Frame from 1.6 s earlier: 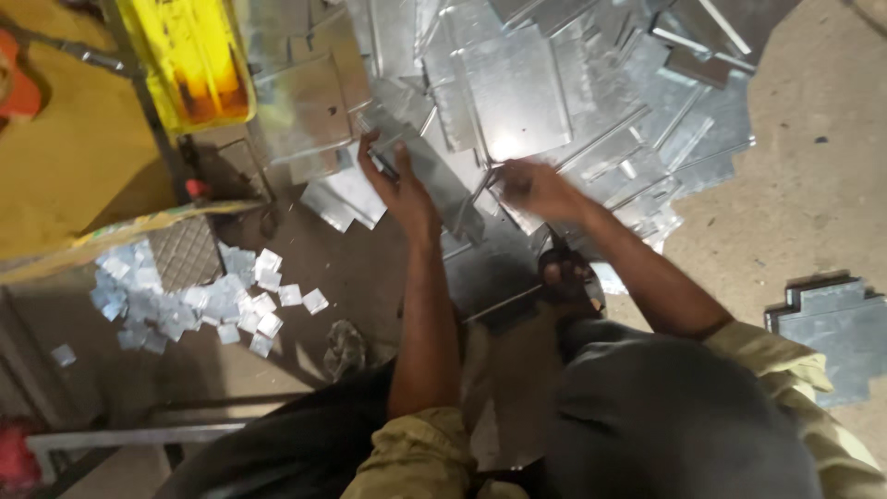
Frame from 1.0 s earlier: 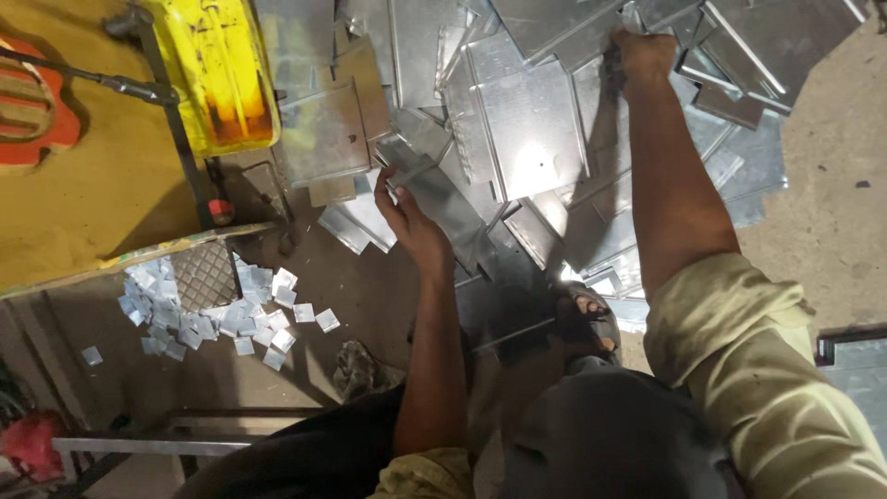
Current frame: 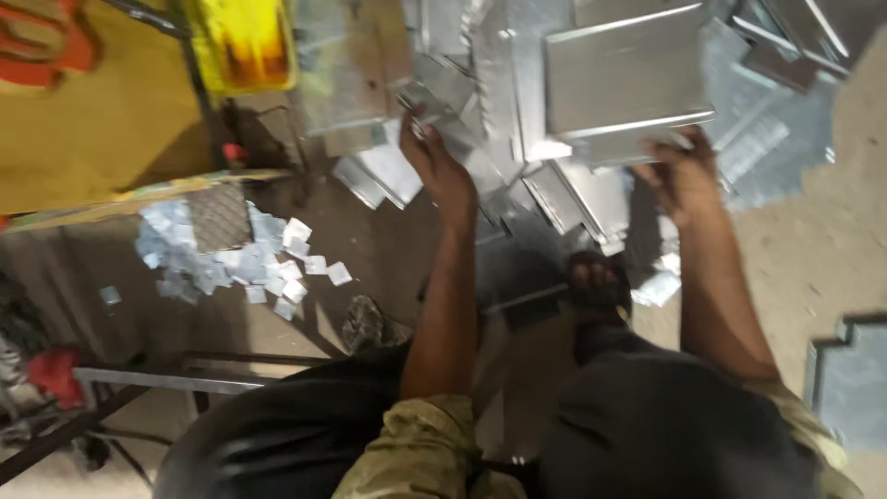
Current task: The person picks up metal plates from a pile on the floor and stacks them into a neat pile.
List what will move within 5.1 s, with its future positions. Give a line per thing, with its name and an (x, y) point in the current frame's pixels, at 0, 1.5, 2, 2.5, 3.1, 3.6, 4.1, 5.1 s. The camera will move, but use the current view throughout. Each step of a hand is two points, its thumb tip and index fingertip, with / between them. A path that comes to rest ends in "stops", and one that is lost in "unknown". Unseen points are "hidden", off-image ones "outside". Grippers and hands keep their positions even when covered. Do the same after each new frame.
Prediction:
flanged metal plate: (529, 94) (566, 100) (505, 91) hidden hidden hidden hidden hidden
flanged metal plate: hidden hidden (566, 60) (566, 60) (553, 71) (526, 91) hidden hidden
flanged metal plate: hidden hidden hidden hidden hidden hidden (544, 69) (491, 158)
left hand: (426, 128)/(416, 107) (422, 127)/(421, 103) (419, 125)/(419, 103) (434, 123)/(414, 102) (429, 119)/(420, 103) (429, 121)/(423, 105) (447, 120)/(414, 103) (454, 120)/(426, 106)
right hand: (647, 147)/(672, 114) (623, 111)/(635, 100) (546, 157)/(556, 129) (542, 205)/(528, 174) (629, 74)/(637, 65) (558, 154)/(580, 132) (589, 127)/(579, 93) (521, 197)/(526, 174)

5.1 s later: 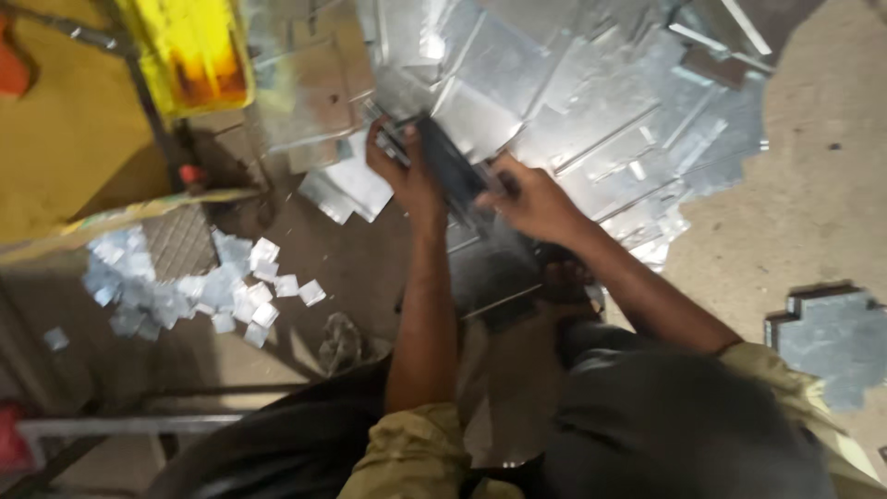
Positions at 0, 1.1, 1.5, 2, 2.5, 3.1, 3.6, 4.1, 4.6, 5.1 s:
stack of metal plates: (430, 164) (417, 151) (419, 160) (422, 157) (414, 150) (430, 158) (417, 157) (425, 159) (426, 156) (429, 153)
flanged metal plate: hidden (556, 17) (501, 104) hidden hidden hidden hidden hidden hidden hidden
flanged metal plate: (502, 62) (502, 62) (502, 62) (502, 62) (484, 101) (460, 154) hidden hidden hidden hidden
flanged metal plate: hidden hidden hidden (595, 88) (595, 88) (595, 88) (580, 93) (463, 134) hidden hidden
left hand: (412, 127)/(382, 115) (415, 121)/(382, 107) (414, 122)/(386, 108) (420, 120)/(379, 107) (418, 128)/(375, 105) (424, 117)/(379, 108) (420, 123)/(374, 108) (418, 119)/(378, 108) (400, 124)/(374, 106) (372, 135)/(352, 107)
right hand: (485, 197)/(488, 174) outside (547, 165)/(552, 151) (509, 186)/(497, 164) unknown

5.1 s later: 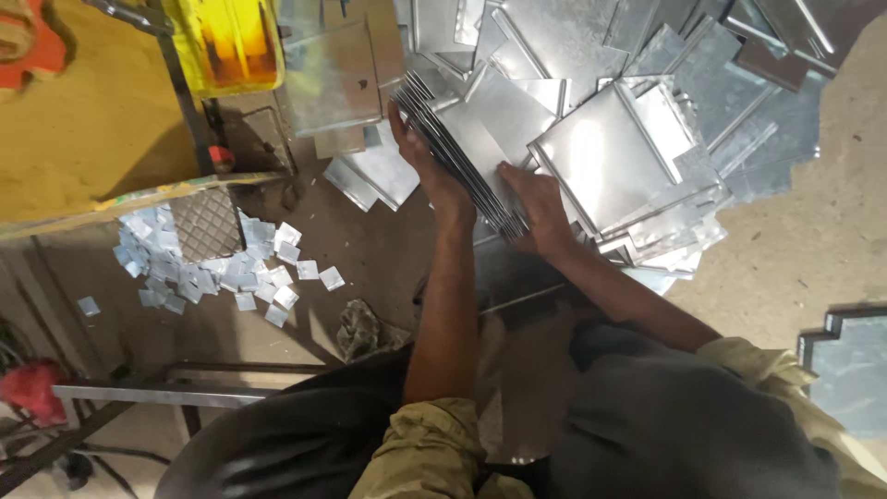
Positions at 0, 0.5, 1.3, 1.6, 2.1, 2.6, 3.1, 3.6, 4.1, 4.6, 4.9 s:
stack of metal plates: (460, 157) (467, 167) (636, 207) (711, 279) (767, 388) (777, 414) (799, 391) (807, 391) (826, 372) stops
left hand: (406, 137)/(388, 108) (374, 70)/(429, 58) (635, 140)/(613, 130) (723, 224)/(706, 204) (856, 355)/(836, 320) outside outside outside outside (561, 392)/(562, 353) (466, 447)/(458, 421)
right hand: (499, 226)/(508, 167) (509, 227)/(514, 175) (720, 247)/(717, 235) (803, 345)/(796, 331) (846, 488)/(817, 458) (759, 462)/(729, 441) (798, 430)/(764, 405) (785, 418)/(752, 399) (775, 402)/(762, 387) (734, 330)/(732, 316) (757, 350)/(750, 339)

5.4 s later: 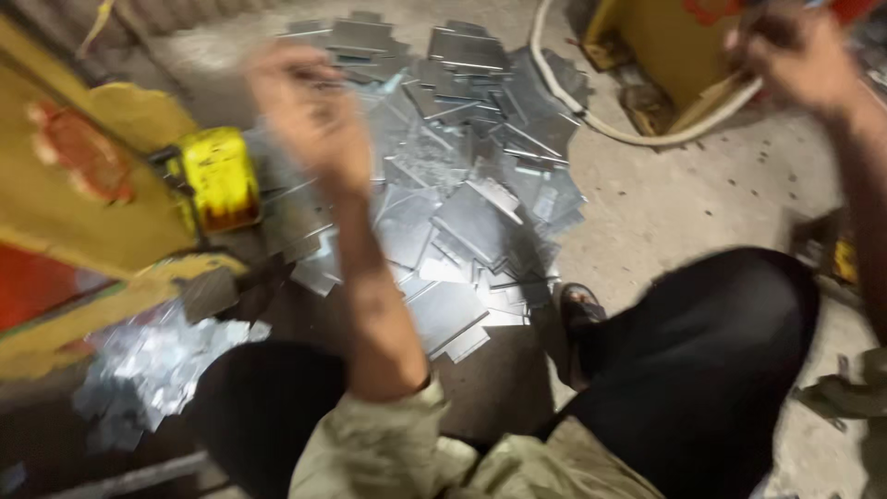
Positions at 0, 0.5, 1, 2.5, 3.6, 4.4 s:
bundle of metal plates: (405, 229) (405, 229) (405, 229) (402, 250) (373, 268) (395, 277)
flanged metal plate: (475, 222) (475, 222) (476, 241) (507, 237) (388, 275) hidden
left hand: (364, 106)/(342, 80) (429, 265)/(411, 265) (456, 261)/(451, 263) (375, 275)/(364, 272) (375, 269)/(365, 259) (382, 266)/(364, 254)
right hand: (737, 52)/(724, 58) (506, 233)/(507, 227) (509, 256)/(505, 259) (528, 231)/(529, 224) (410, 287)/(403, 264) (517, 229)/(548, 192)

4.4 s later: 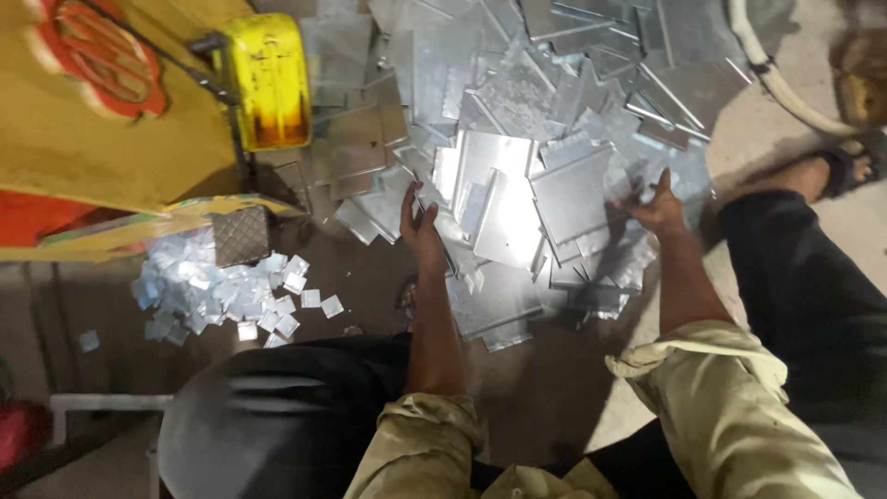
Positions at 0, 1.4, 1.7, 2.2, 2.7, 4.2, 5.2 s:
bundle of metal plates: (446, 236) (439, 256) (431, 249) (434, 256) (434, 252) (426, 263) (418, 264)
flanged metal plate: (579, 197) (579, 197) (579, 197) (579, 197) (579, 197) (579, 197) (521, 263)
left hand: (435, 208)/(417, 186) (427, 209)/(410, 196) (423, 210)/(405, 197) (441, 221)/(409, 194) (434, 207)/(413, 189) (403, 229)/(401, 216) (411, 228)/(409, 222)
right hand: (611, 202)/(672, 163) (460, 249)/(452, 236) (484, 256)/(485, 268) (470, 271)/(473, 289) (446, 281)/(447, 238) (469, 245)/(466, 231) (540, 235)/(549, 223)

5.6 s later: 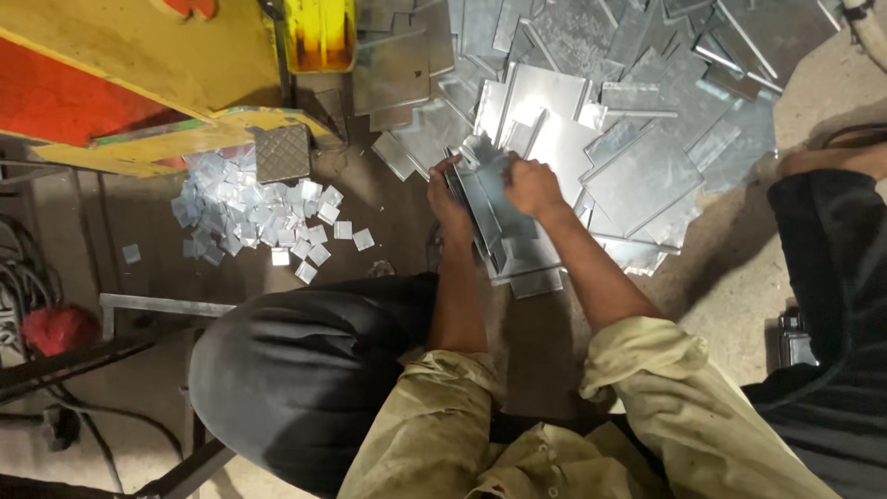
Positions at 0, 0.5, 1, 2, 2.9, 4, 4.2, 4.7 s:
bundle of metal plates: (468, 215) (478, 209) (474, 208) (480, 215) (480, 210) (481, 214) (487, 220) (481, 215)
flanged metal plate: (640, 180) (646, 173) (616, 200) hidden hidden hidden hidden hidden
flanged metal plate: hidden hidden hidden (642, 210) (501, 195) hidden hidden hidden
flanged metal plate: (557, 155) (557, 155) (557, 155) (557, 155) (557, 155) (532, 188) (517, 200) hidden
left hand: (430, 171)/(457, 159) (472, 179)/(464, 159) (468, 173)/(463, 161) (471, 166)/(460, 151) (471, 158)/(468, 151) (478, 166)/(464, 153) (479, 164)/(470, 157) (475, 174)/(466, 156)
right hand: (503, 170)/(513, 165) (628, 162)/(646, 145) (633, 185)/(641, 171) (683, 203)/(700, 211) (511, 180)/(520, 157) (544, 179)/(552, 168) (516, 172)/(522, 153) (541, 124)/(566, 55)

